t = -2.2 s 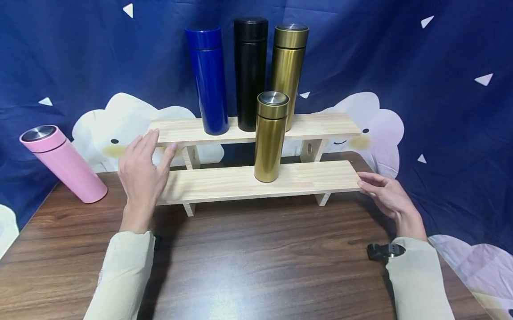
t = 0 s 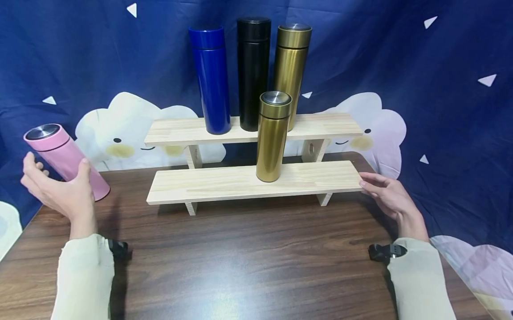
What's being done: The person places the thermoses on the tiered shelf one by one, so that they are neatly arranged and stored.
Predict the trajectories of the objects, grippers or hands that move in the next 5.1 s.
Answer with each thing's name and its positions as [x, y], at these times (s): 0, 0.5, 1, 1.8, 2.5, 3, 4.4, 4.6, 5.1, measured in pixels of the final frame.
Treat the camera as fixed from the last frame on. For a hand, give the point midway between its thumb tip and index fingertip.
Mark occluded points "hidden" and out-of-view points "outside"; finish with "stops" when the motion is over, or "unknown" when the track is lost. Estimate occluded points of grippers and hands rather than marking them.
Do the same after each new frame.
pink thermos: [70, 164] [70, 164] [70, 164] [70, 163] [71, 163] [77, 161] [95, 152] [98, 151] [112, 148]
left hand: [66, 155] [65, 151] [61, 146] [62, 147] [63, 146] [72, 144] [100, 135] [106, 134] [126, 133]

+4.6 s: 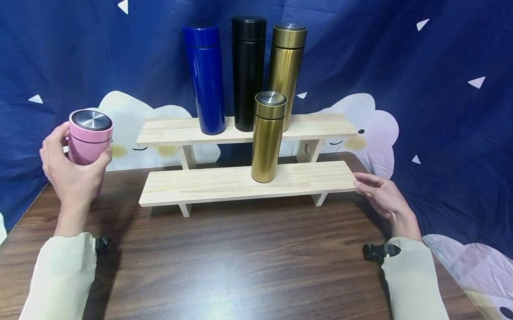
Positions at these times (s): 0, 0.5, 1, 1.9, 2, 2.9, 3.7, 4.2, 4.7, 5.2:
pink thermos: [88, 152] [103, 149] [129, 149] [151, 154] [154, 154] [170, 150] [187, 146] [196, 143] [207, 141] [213, 140]
left hand: [96, 134] [117, 134] [143, 137] [172, 140] [175, 141] [193, 138] [207, 131] [211, 127] [216, 123] [219, 120]

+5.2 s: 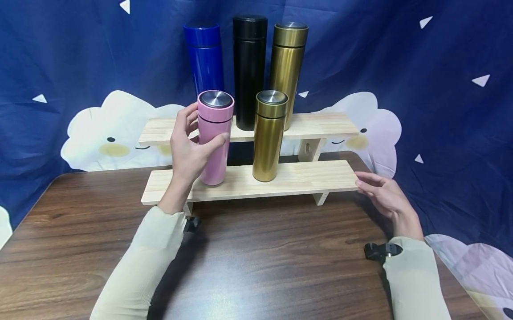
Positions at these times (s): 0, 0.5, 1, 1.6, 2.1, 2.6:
pink thermos: [214, 139] [224, 140] [230, 140] stops
left hand: [220, 119] [228, 118] stops

